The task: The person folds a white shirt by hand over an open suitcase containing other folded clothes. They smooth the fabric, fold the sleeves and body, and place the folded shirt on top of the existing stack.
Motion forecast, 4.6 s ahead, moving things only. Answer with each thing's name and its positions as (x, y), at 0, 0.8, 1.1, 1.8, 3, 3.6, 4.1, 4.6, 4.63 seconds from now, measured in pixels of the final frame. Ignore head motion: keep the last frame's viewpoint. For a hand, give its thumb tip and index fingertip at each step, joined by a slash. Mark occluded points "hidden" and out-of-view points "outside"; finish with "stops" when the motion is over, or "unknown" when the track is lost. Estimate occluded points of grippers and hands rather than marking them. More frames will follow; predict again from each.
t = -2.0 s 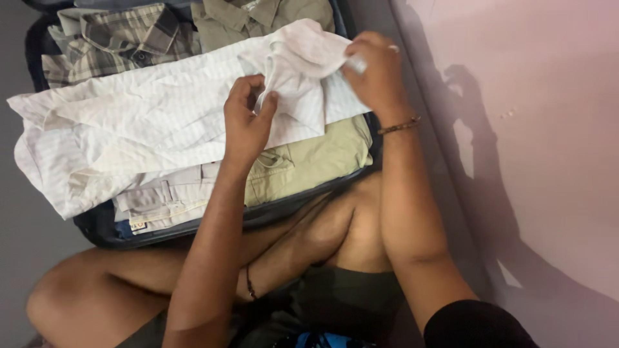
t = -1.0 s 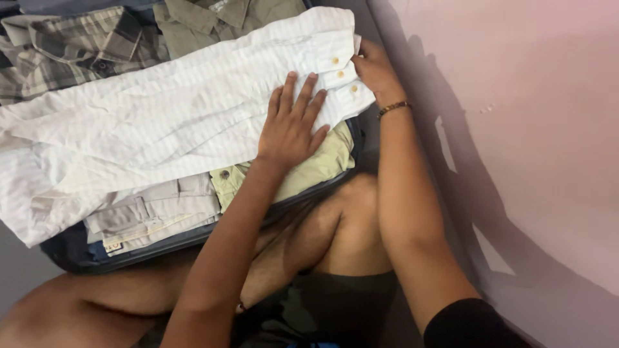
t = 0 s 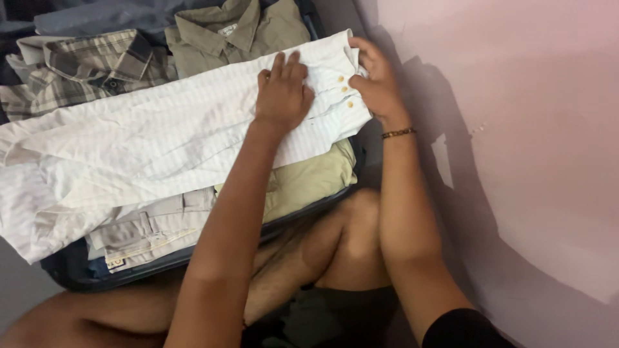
white striped shirt: (179, 133) (151, 142) (145, 141) (146, 146) (152, 156) (182, 168) (188, 202) (182, 188) (181, 188)
left hand: (306, 85)/(302, 63) (252, 111)/(254, 81) (210, 81)/(201, 70) (207, 67)/(199, 65) (279, 183)/(236, 154) (124, 224)/(107, 193) (149, 284)/(131, 245) (268, 119)/(250, 107) (271, 117)/(252, 103)
right hand: (350, 82)/(349, 39) (275, 105)/(284, 60) (272, 159)/(272, 89) (279, 170)/(266, 91) (288, 116)/(293, 111) (305, 135)/(309, 134) (319, 161)/(330, 158) (310, 115)/(316, 124) (311, 115)/(316, 124)

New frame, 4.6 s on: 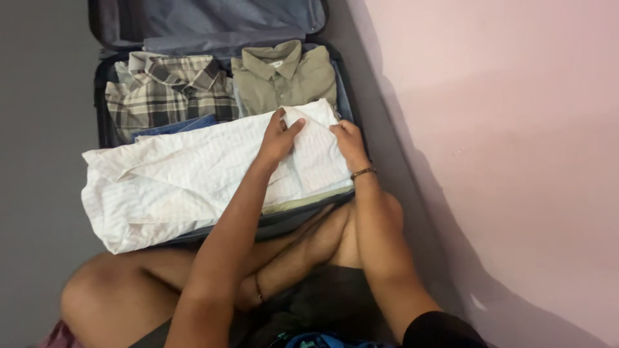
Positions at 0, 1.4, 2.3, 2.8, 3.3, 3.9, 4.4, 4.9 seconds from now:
white striped shirt: (216, 172) (229, 174) (229, 175) (234, 173) (243, 167) (233, 174) (228, 176) (223, 181)
left hand: (300, 124)/(285, 111) (330, 172)/(320, 140) (331, 174)/(316, 141) (333, 172)/(316, 139) (322, 177)/(303, 146) (172, 234)/(168, 219) (136, 189)/(136, 180) (118, 164)/(112, 168)
right hand: (331, 128)/(334, 136) (321, 115)/(329, 105) (331, 146)/(334, 140) (337, 141)/(335, 133) (339, 124)/(354, 107) (257, 175)/(257, 148) (229, 208)/(225, 160) (246, 149)/(245, 134)

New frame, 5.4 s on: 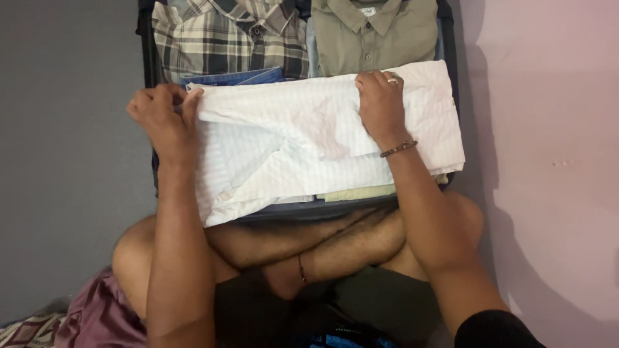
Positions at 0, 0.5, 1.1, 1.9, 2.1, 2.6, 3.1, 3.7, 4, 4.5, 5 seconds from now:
white striped shirt: (314, 135) (306, 133) (326, 129) (318, 126) (321, 126) (327, 124) (294, 119) (298, 112) (297, 111) (308, 104) (305, 107)
left hand: (200, 92)/(185, 98) (237, 109)/(216, 90) (219, 101)/(215, 97) (216, 100)/(214, 99) (213, 107)/(213, 100) (219, 140)/(218, 128) (221, 109)/(218, 115) (240, 136)/(230, 144) (242, 150)/(231, 152) (281, 29)/(263, 22) (235, 13)/outside
right hand: (359, 84)/(359, 81) (358, 83)/(357, 72) (482, 82)/(490, 62) (452, 107)/(465, 112) (472, 101)/(475, 98) (573, 61)/(583, 63) outside (314, 122)/(318, 121) (311, 138)/(312, 116) (309, 124)/(318, 110) (308, 128)/(320, 110)

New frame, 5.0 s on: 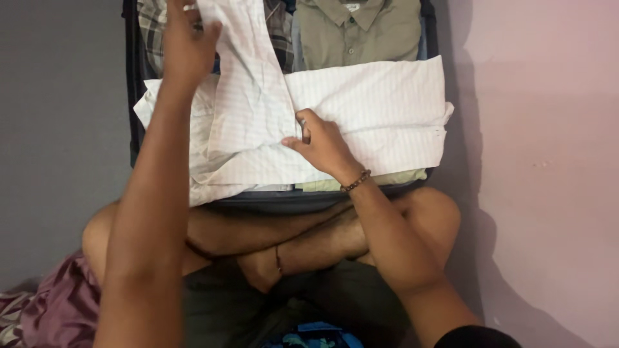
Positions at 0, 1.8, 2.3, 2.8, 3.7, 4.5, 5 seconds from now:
white striped shirt: (285, 121) (272, 118) (265, 118) (257, 115) (240, 109) (268, 120) (273, 116)
left hand: (214, 23)/outside (181, 73)/(171, 58) (249, 130)/(209, 71) (238, 125)/(240, 85) (269, 153)/(271, 97) (280, 148)/(259, 127) (278, 143)/(258, 111)
right hand: (287, 143)/(300, 125) (280, 47)/(287, 41) outside outside outside (449, 49)/(429, 52) (408, 92)/(416, 71)

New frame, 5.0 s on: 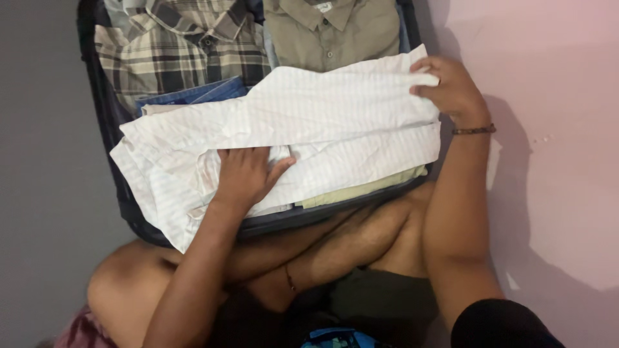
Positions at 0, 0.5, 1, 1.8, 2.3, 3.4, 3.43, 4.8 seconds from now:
white striped shirt: (280, 135) (278, 135) (284, 137) (282, 142) (279, 140) (285, 143) (286, 142) (290, 159)
left hand: (291, 162)/(267, 134) (281, 174)/(260, 145) (220, 152)/(219, 138) (201, 192)/(204, 166) (230, 149)/(222, 141) (291, 170)/(262, 129) (293, 178)/(268, 139) (249, 214)/(257, 200)
right hand: (410, 91)/(414, 69) (426, 61)/(427, 37) (329, 140)/(330, 121) (352, 146)/(349, 143) (416, 67)/(428, 46) (376, 111)/(400, 70) (377, 118)/(397, 80) (420, 224)/(419, 210)

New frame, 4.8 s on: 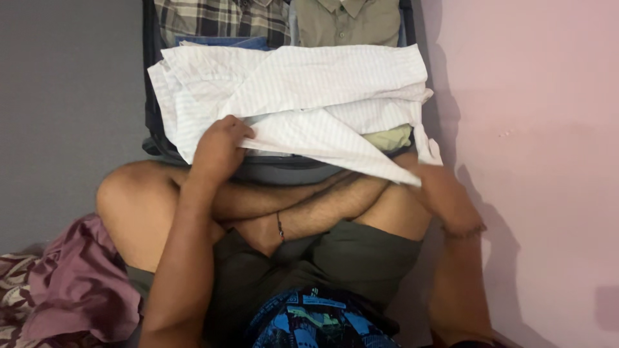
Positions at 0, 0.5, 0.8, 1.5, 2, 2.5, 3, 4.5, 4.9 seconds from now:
white striped shirt: (288, 99) (287, 113) (289, 112) (280, 111) (280, 113) (282, 118) (285, 97) (288, 94) (284, 91)
left hand: (240, 147)/(250, 135) (224, 140)/(228, 121) (225, 136)/(227, 124) (218, 139)/(218, 136) (211, 138)/(208, 137) (187, 138)/(187, 137) (196, 105)/(183, 90) (208, 80)/(206, 64) (219, 143)/(212, 137)
right hand: (399, 182)/(400, 171) (341, 337)/(325, 306) (313, 179)/(327, 153) (350, 96)/(349, 93) (397, 117)/(396, 109) (443, 124)/(445, 118) (420, 71)/(431, 53) (435, 74)/(440, 64) (430, 97)/(425, 106)

